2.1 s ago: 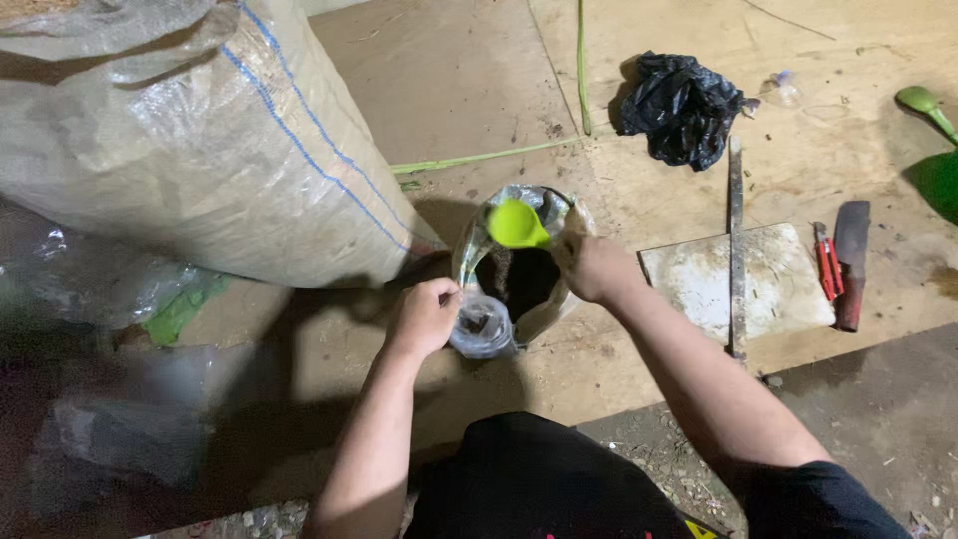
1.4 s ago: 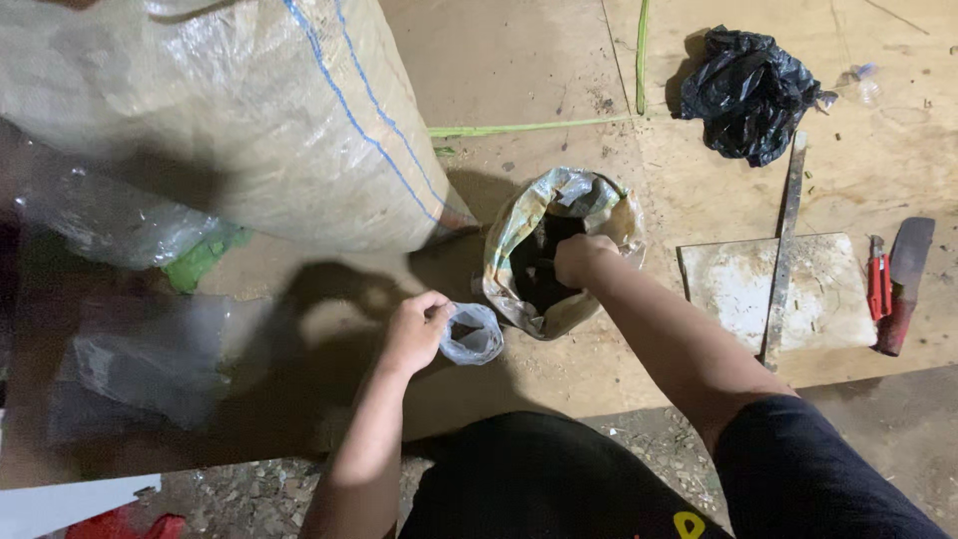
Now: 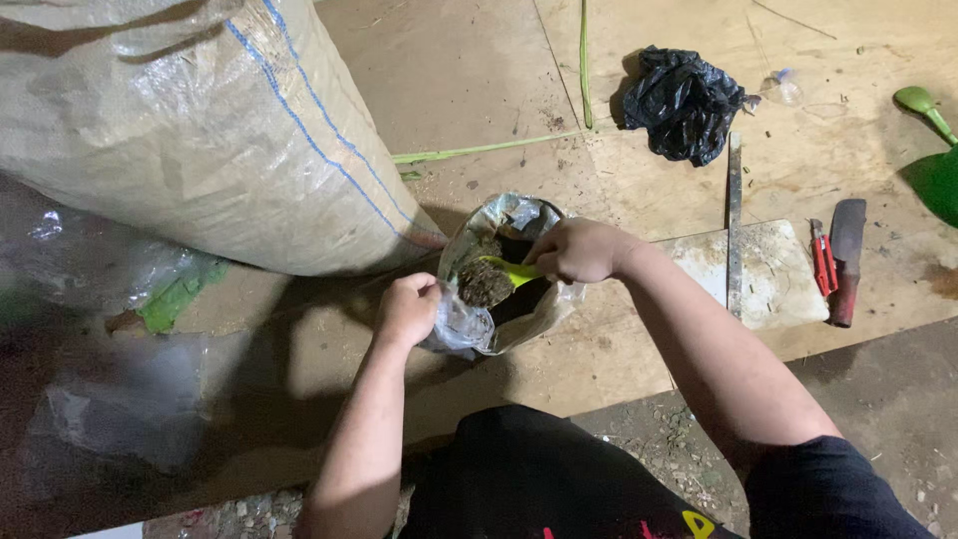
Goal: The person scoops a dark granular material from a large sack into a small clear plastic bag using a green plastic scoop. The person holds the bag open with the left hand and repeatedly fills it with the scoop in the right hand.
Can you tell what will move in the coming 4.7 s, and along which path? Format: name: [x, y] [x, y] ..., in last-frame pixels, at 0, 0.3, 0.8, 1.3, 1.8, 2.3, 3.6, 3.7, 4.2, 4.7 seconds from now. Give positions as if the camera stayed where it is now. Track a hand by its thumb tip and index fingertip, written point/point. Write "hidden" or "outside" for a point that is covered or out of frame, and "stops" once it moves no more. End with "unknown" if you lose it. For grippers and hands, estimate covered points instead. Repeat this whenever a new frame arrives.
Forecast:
lime green plastic scoop: [501, 277] [489, 292] [465, 288] [469, 272] [487, 229] [479, 217] hidden hidden hidden [503, 302]
small clear plastic bag: [458, 319] [461, 318] [458, 319] [461, 315] [458, 309] [477, 300] [465, 265] [463, 269] [461, 268] [462, 260]
left hand: [440, 286]/[442, 286] [442, 285]/[443, 287] [440, 283]/[438, 287] [432, 288]/[437, 288] [434, 286]/[439, 290] [453, 282]/[448, 277] [424, 244]/[423, 232] [440, 257]/[434, 247] [429, 243]/[428, 240] [424, 234]/[423, 232]
right hand: [536, 268]/[530, 269] [512, 287]/[511, 287] [497, 301]/[505, 297] [511, 287]/[531, 293] [505, 286]/[523, 274] [497, 280]/[509, 271] [521, 293]/[522, 291] [514, 290]/[517, 285] [502, 311]/[514, 306] [524, 294]/[541, 293]

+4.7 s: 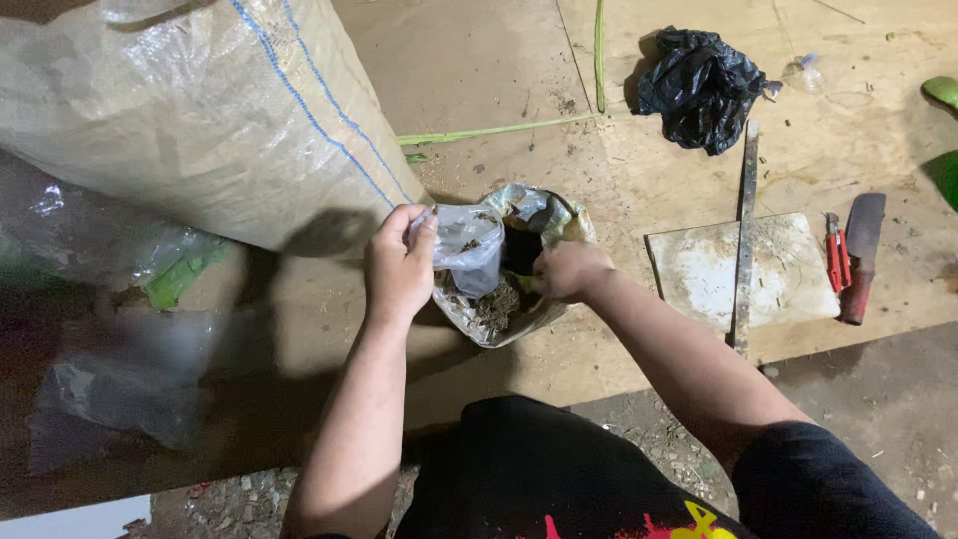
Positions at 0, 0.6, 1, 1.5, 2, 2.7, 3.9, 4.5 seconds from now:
lime green plastic scoop: [509, 290] [579, 221] [563, 198] [533, 208] [520, 200] [525, 160] [532, 157] [544, 154]
small clear plastic bag: [469, 247] [484, 246] [507, 257] [494, 266] [490, 259] [500, 263] [506, 256] [507, 252]
left hand: [430, 220]/[429, 217] [455, 214]/[459, 215] [489, 211]/[488, 213] [474, 216]/[478, 214] [462, 222]/[467, 212] [479, 230]/[481, 222] [485, 246]/[476, 228] [487, 225]/[481, 227]
right hand: [530, 283]/[547, 283] [623, 223]/[618, 216] [602, 200]/[607, 192] [561, 214]/[593, 239] [549, 224]/[570, 222] [538, 241]/[549, 232] [553, 240]/[556, 228] [548, 246]/[560, 231]

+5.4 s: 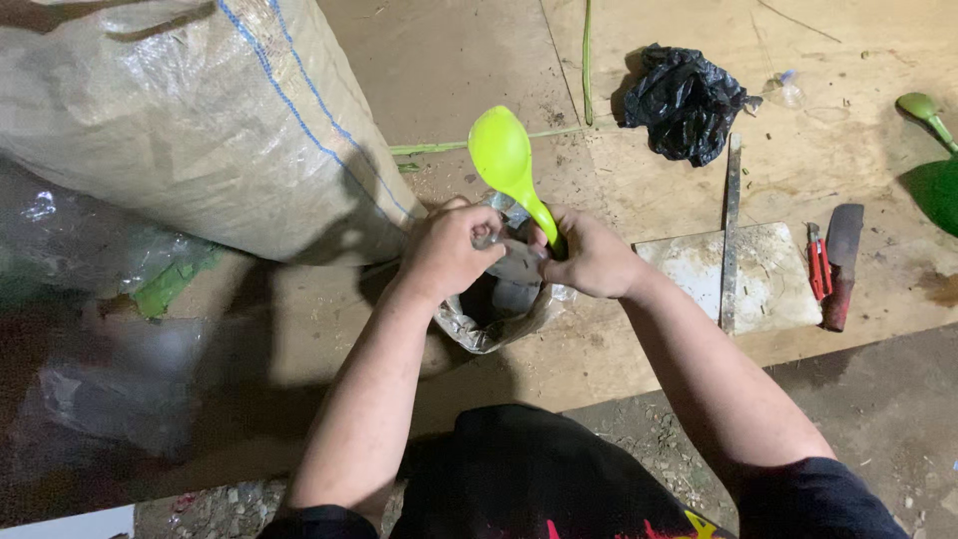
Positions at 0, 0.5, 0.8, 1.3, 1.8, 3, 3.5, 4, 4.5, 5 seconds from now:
lime green plastic scoop: [509, 162] [544, 163] [552, 181] [518, 180] [502, 191] [517, 259] [499, 244] [482, 282] [487, 274] [516, 249]
small clear plastic bag: [512, 265] [501, 264] [497, 264] [505, 274] [499, 273] [482, 299] [477, 308] [481, 316] [477, 316] [480, 300]
left hand: [501, 251]/[493, 236] [480, 229]/[479, 236] [464, 230]/[478, 234] [475, 242]/[492, 244] [487, 247]/[490, 251] [469, 273]/[462, 275] [463, 283]/[457, 284] [466, 290]/[462, 291] [464, 293]/[458, 294] [467, 279]/[463, 281]
right hand: [538, 273]/[535, 245] [519, 259]/[540, 243] [541, 248]/[544, 234] [529, 273]/[531, 244] [521, 287]/[522, 244] [547, 271]/[553, 255] [512, 262]/[517, 261] [490, 288]/[506, 282] [507, 286]/[503, 287] [548, 257]/[550, 268]

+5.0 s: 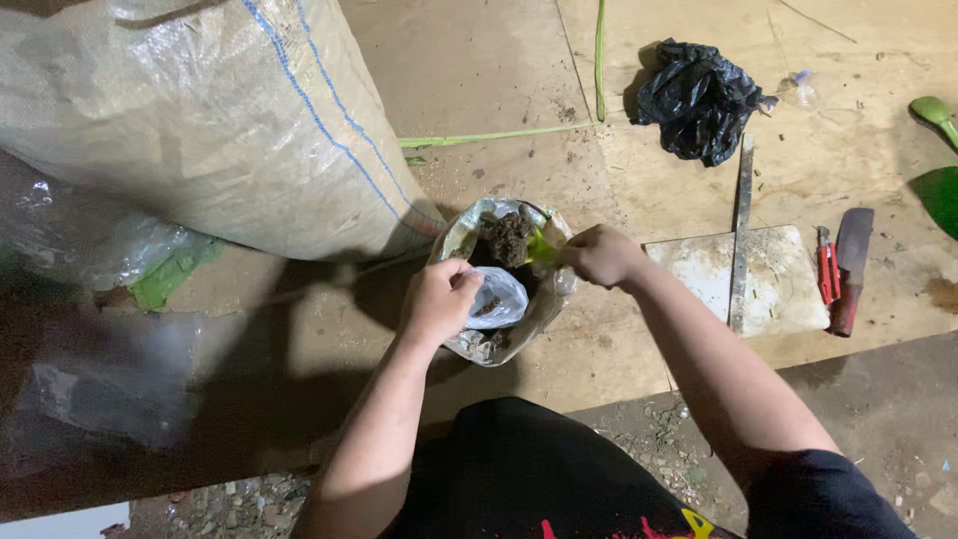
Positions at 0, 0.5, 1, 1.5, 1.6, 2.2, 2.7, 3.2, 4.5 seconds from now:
lime green plastic scoop: [528, 246] [533, 249] [525, 262] [511, 257] [511, 255] [523, 204] [512, 203] [507, 207] [509, 211]
small clear plastic bag: [493, 298] [492, 294] [490, 293] [489, 288] [488, 287] [486, 279] [492, 281] [498, 276] [498, 291]
left hand: [480, 276]/[475, 278] [477, 266]/[476, 273] [469, 260]/[472, 264] [460, 259]/[466, 258] [457, 260]/[463, 257] [455, 260]/[462, 253] [466, 258]/[469, 251] [480, 281]/[471, 267] [481, 267]/[483, 267]
right hand: [561, 255]/[562, 266] [569, 260]/[572, 265] [553, 278]/[574, 290] [548, 275]/[565, 279] [547, 283]/[563, 293] [537, 259]/[560, 259] [532, 263]/[547, 260] [537, 269]/[539, 243] [535, 283]/[532, 236]

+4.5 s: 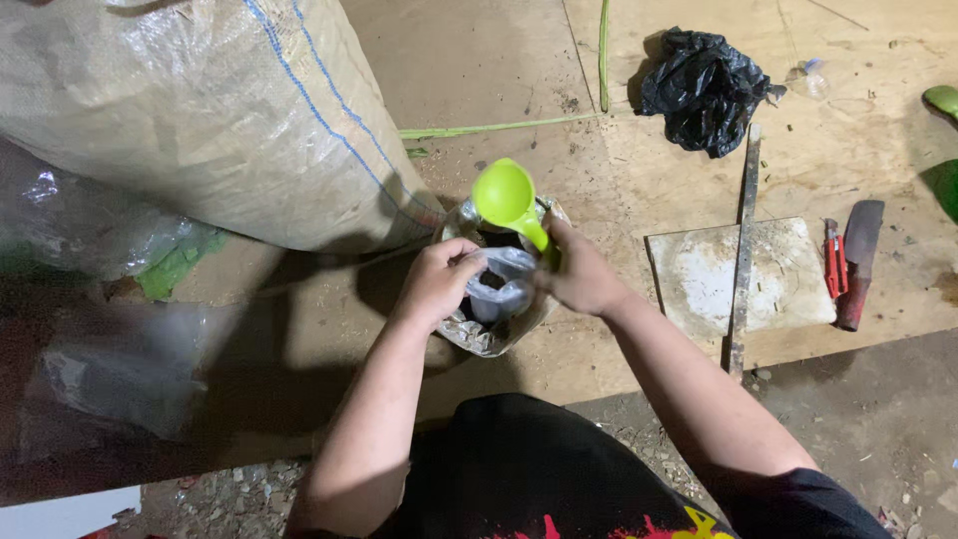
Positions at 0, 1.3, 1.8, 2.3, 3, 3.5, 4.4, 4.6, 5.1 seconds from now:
lime green plastic scoop: [512, 202] [498, 268] [509, 251] [540, 238] [526, 258] [503, 247] [541, 222] [531, 252] [507, 245]
small clear plastic bag: [500, 283] [481, 314] [472, 311] [477, 283] [488, 273] [485, 278] [471, 263] [468, 271] [459, 285]
left hand: [483, 259]/[485, 259] [457, 318]/[457, 325] [445, 296]/[448, 302] [452, 283]/[453, 288] [473, 256]/[468, 259] [468, 256]/[464, 254] [449, 250]/[449, 256] [437, 253]/[444, 262] [442, 277]/[434, 283]
right hand: [537, 276]/[535, 228] [509, 276]/[510, 268] [530, 266]/[529, 263] [563, 252]/[568, 253] [552, 268]/[564, 264] [518, 263]/[546, 300] [576, 242]/[580, 236] [568, 263]/[566, 252] [515, 267]/[520, 269]

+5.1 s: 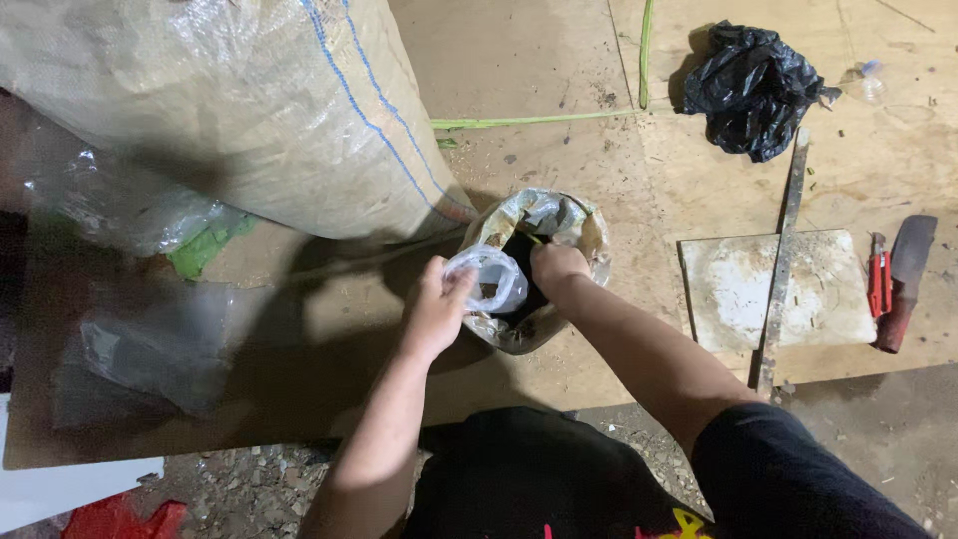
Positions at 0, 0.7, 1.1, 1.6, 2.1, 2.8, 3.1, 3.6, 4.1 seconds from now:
lime green plastic scoop: [534, 241] [516, 260] [525, 256] [575, 242] [556, 250] [532, 240] [557, 215] [541, 198] [555, 186]
small clear plastic bag: [488, 280] [485, 293] [489, 293] [494, 284] [506, 272] [508, 268] [507, 262] [515, 264] [526, 267]
left hand: [472, 272]/[463, 277] [475, 298]/[446, 273] [484, 294]/[450, 265] [499, 295]/[459, 254] [524, 288]/[493, 240] [518, 278]/[492, 233] [510, 282]/[488, 235] [514, 280]/[500, 239] [513, 261]/[507, 259]
right hand: [542, 265]/[546, 266] [529, 271]/[529, 266] [545, 276]/[542, 275] [595, 258]/[596, 260] [592, 269]/[588, 255] [582, 287]/[568, 248] [581, 269]/[598, 264] [541, 267]/[549, 250] [551, 273]/[556, 243]

